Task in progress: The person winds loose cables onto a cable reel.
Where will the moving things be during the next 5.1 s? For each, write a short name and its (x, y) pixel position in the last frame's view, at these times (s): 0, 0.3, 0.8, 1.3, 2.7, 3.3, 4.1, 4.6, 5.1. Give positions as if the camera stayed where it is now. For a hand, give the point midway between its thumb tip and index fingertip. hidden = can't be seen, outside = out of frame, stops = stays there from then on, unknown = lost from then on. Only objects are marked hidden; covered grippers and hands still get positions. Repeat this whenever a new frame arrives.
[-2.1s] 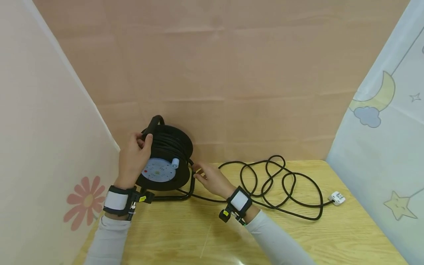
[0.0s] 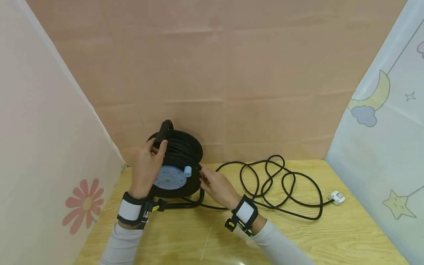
black cable reel: (174, 164) (178, 166) (186, 167) stops
left hand: (164, 141) (171, 143) (182, 146) (184, 147) (213, 179) (220, 186) (221, 195) (219, 200) (214, 205)
right hand: (203, 181) (209, 184) (218, 186) (220, 186) (228, 210) (228, 208) (229, 206) (230, 206) (233, 203)

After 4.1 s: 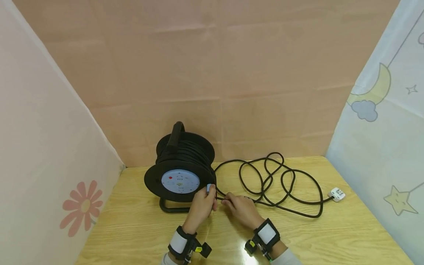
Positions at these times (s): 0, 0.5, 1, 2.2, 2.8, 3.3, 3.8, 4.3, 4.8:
left hand: (219, 194) (217, 199) (211, 205) (207, 206) (206, 207) (206, 207) (205, 207) (202, 208) (197, 209)
right hand: (227, 205) (228, 205) (231, 202) (240, 196) (236, 194) (240, 199) (242, 197) (236, 197) (234, 192)

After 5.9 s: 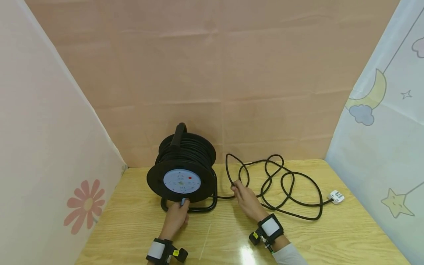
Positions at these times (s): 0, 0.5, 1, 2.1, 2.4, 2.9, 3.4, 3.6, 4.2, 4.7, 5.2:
left hand: (189, 210) (185, 209) (180, 208) (170, 204) (167, 202) (161, 198) (156, 193) (156, 191) (155, 186) (155, 183) (156, 181)
right hand: (235, 191) (235, 186) (236, 185) (237, 181) (239, 181) (240, 180) (242, 181) (242, 180) (242, 184) (243, 191) (243, 182)

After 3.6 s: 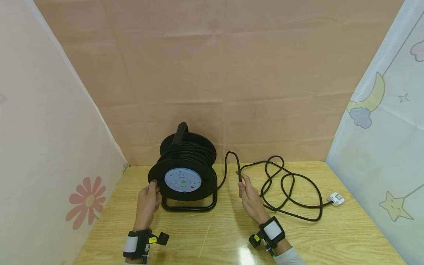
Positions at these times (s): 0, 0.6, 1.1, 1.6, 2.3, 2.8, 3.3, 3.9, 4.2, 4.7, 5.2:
left hand: (157, 189) (156, 184) (157, 181) (157, 178) (161, 175) (164, 172) (170, 171) (179, 171) (184, 172) (195, 175) (203, 178)
right hand: (242, 180) (242, 184) (243, 191) (243, 181) (242, 182) (241, 184) (239, 186) (239, 187) (238, 188) (235, 190) (232, 191)

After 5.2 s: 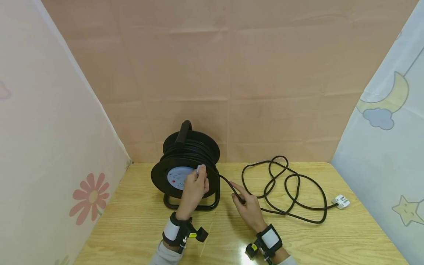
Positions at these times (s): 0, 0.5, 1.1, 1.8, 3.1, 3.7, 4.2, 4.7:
left hand: (207, 177) (214, 181) (218, 185) (220, 192) (217, 200) (213, 202) (211, 204) (209, 204)
right hand: (235, 191) (232, 193) (233, 204) (233, 211) (248, 201) (258, 199) (264, 190) (260, 191)

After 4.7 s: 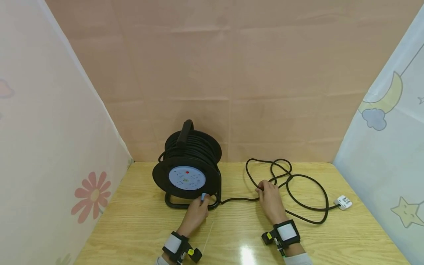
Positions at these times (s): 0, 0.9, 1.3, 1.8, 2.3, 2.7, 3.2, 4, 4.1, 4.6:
left hand: (210, 204) (204, 205) (202, 206) (198, 205) (194, 206) (192, 206) (188, 205) (182, 204) (181, 203) (177, 200)
right hand: (262, 191) (266, 187) (267, 186) (268, 186) (271, 184) (274, 183) (279, 180) (285, 179) stops

